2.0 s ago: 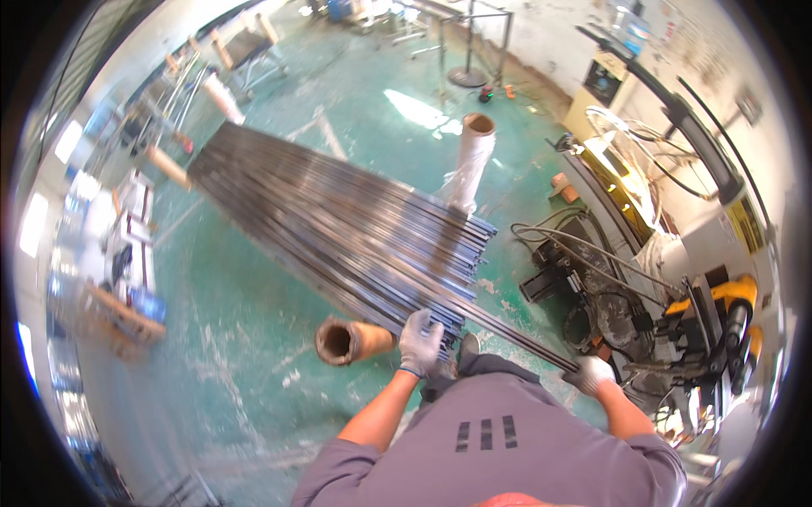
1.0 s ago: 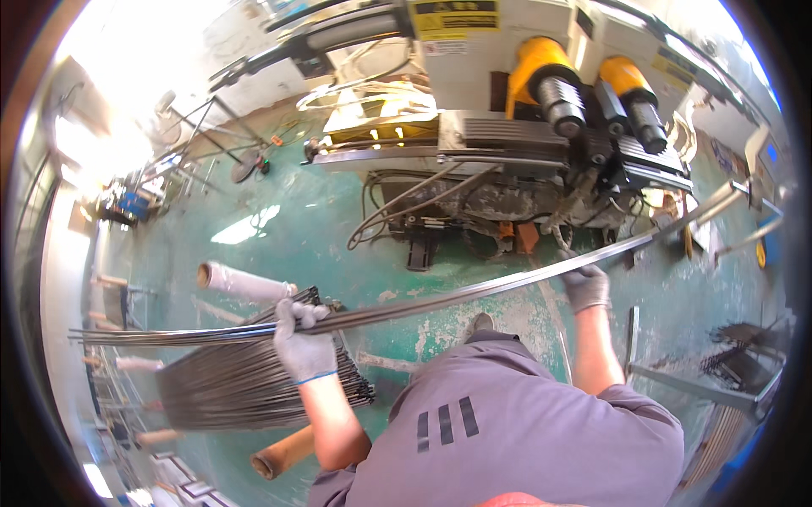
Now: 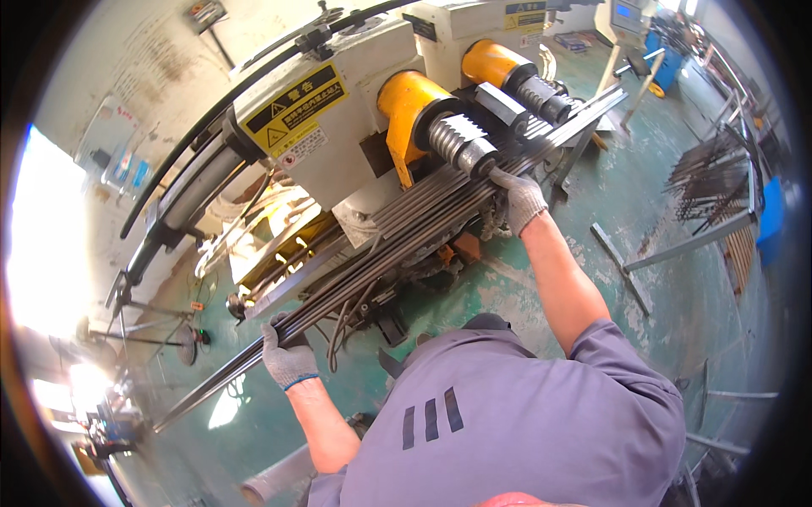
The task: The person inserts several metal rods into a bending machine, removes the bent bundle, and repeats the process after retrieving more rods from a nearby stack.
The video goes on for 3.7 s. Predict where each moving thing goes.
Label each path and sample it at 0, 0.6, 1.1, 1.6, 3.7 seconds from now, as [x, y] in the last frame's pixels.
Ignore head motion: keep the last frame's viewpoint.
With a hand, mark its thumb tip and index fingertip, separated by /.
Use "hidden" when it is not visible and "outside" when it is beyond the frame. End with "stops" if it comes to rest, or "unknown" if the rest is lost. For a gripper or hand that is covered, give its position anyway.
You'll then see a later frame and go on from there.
bundle of metal rods: [469, 199] [493, 172] [492, 171] [484, 167] [251, 284]
left hand: [260, 327]/[272, 320] [278, 287]/[290, 274] [309, 266]/[320, 254] [317, 258]/[325, 251] [197, 378]/[204, 368]
right hand: [495, 172]/[494, 167] [489, 173]/[483, 167] [493, 168]/[486, 172] [510, 205]/[503, 212] [492, 294]/[494, 296]

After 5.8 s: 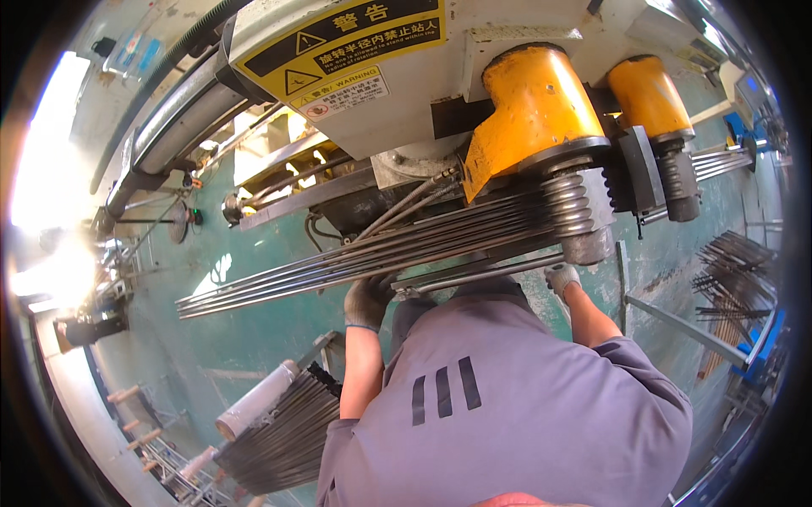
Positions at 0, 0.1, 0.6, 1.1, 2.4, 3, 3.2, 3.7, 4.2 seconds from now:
bundle of metal rods: [596, 203] [596, 203] [596, 203] [596, 203] [648, 227] [616, 202] stops
left hand: [386, 292]/[389, 281] [389, 272]/[385, 257] [391, 268]/[396, 269] [357, 279]/[358, 273] unknown
right hand: [545, 270]/[545, 273] [549, 261]/[548, 259] [541, 314]/[540, 320] [572, 248]/[570, 247] [628, 160]/[629, 145] [618, 156]/[620, 141] stops

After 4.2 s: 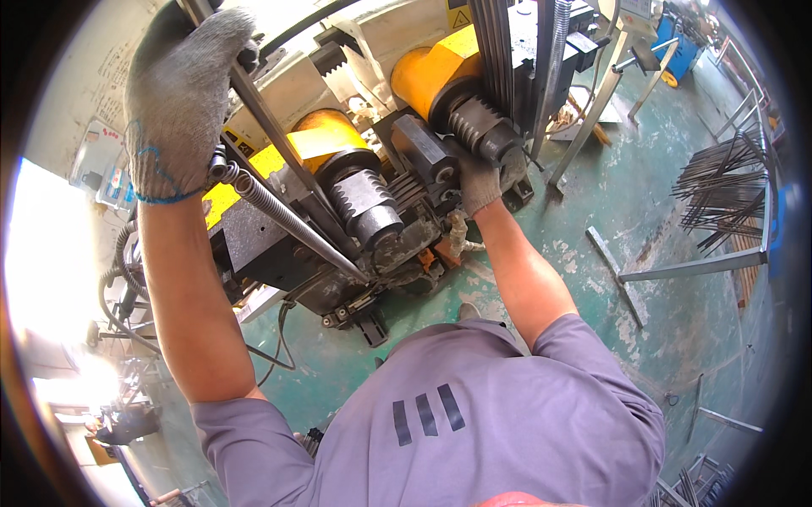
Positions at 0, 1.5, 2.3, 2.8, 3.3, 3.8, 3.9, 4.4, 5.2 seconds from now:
bundle of metal rods: [412, 190] [415, 201] [625, 306] [756, 296] [760, 214] hidden hidden hidden hidden
left hand: [241, 22]/[236, 9] [214, 101]/[217, 76] [472, 339]/[466, 319] [657, 310]/[656, 305] [674, 297]/[668, 290] [560, 389]/[552, 382] [521, 431]/[514, 425] outside outside
right hand: [447, 151]/[452, 138] [444, 168]/[438, 157] [635, 265]/[633, 265] [772, 259]/[773, 260] [769, 203]/[767, 205] [650, 302]/[651, 297] [617, 327]/[616, 319] [479, 362]/[474, 350] [381, 492]/[357, 480]

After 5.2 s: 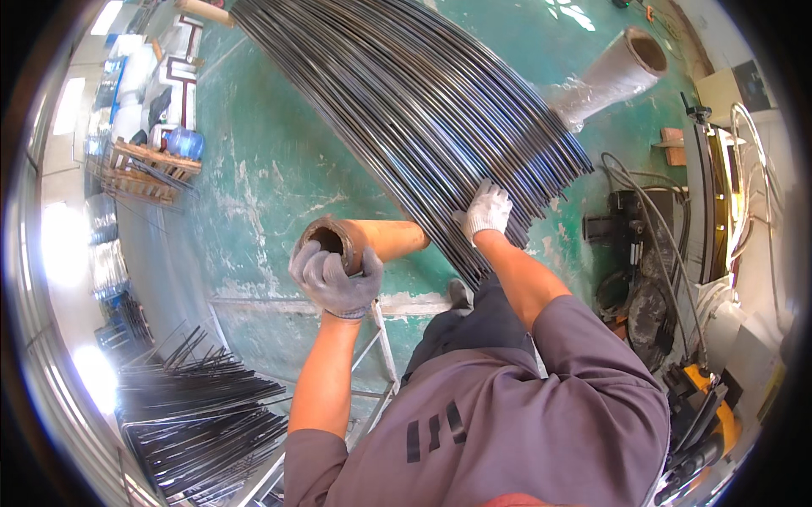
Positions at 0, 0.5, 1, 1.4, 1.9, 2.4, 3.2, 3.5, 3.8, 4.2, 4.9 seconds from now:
bundle of metal rods: hidden hidden [410, 143] [481, 159] [521, 289] [598, 376] [669, 405] [677, 421] [674, 428] [674, 440] [667, 434]
left hand: [362, 246]/[340, 251] [364, 241]/[340, 246] [364, 243]/[347, 251] [398, 316]/[391, 316] [495, 238]/[510, 252] [653, 330]/[654, 330] [760, 300]/[759, 299] [760, 274]/[755, 283] [746, 303]/[742, 310] [756, 265]/[753, 277] [747, 291]/[745, 299]
right hand: [458, 214]/[488, 185] [480, 200]/[490, 191] [480, 199]/[481, 215] [563, 329]/[579, 331] [581, 448]/[586, 454] [604, 472]/[611, 472] [647, 476]/[648, 469] [674, 454]/[671, 448] [676, 433]/[675, 433] [670, 435]/[675, 431] [665, 425]/[670, 422]

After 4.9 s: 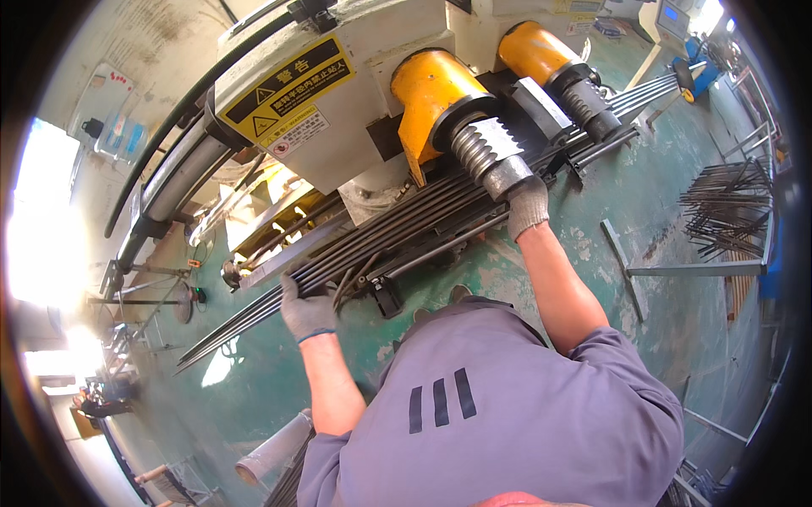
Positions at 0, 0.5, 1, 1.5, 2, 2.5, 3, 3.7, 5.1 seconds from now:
bundle of metal rods: [514, 175] [511, 178] [476, 182] [256, 312] [272, 310] [302, 274] [520, 157] [520, 157] [530, 155]
left hand: [283, 277]/[291, 266] [275, 285]/[284, 273] [286, 278]/[298, 264] [186, 364]/[193, 355] [191, 355]/[196, 340] [190, 356]/[197, 341] [340, 308]/[329, 295] [370, 274]/[367, 263] [193, 141]/[190, 126]
right hand: [507, 177]/[501, 169] [544, 185]/[532, 187] [522, 228]/[518, 233] [538, 306]/[533, 315] [509, 292]/[509, 294] [487, 292]/[488, 295] [525, 263]/[529, 266] [530, 241]/[530, 244] [547, 129]/[541, 123]

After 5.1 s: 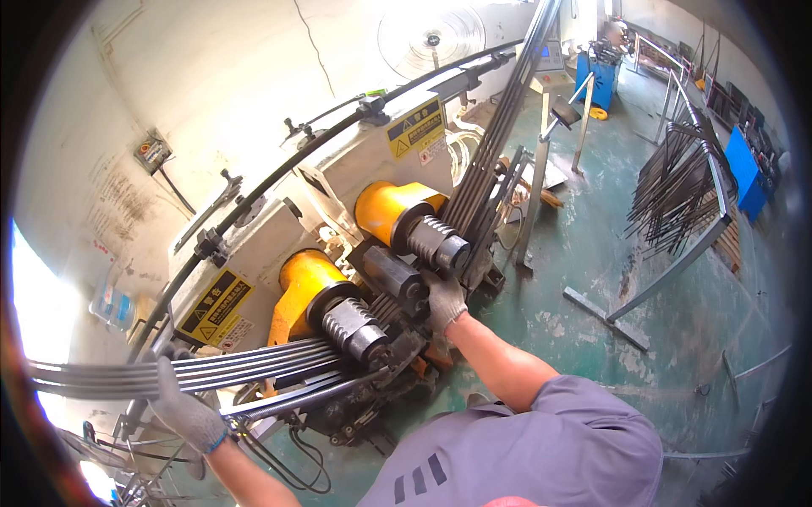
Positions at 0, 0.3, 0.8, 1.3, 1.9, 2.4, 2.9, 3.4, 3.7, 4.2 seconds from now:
bundle of metal rods: [393, 311] [396, 309] [392, 312] [396, 311] [394, 312] [393, 312] [398, 307] [398, 309] [401, 309] [498, 321]
left hand: [161, 359]/[158, 346] [190, 271]/[177, 259] [254, 204]/[242, 187] [246, 192]/[235, 173] [243, 198]/[237, 176] [223, 229]/[219, 205] [228, 246]/[221, 212] [222, 245]/[214, 219] [226, 251]/[219, 223] [247, 392]/[251, 373]
right hand: [424, 269]/[421, 264] [418, 264]/[420, 250] [409, 265]/[406, 257] [406, 269]/[408, 256] [407, 263]/[409, 253] [405, 272]/[405, 263] [408, 274]/[405, 268] [406, 276]/[410, 264] [408, 282]/[407, 274] [469, 300]/[466, 300]

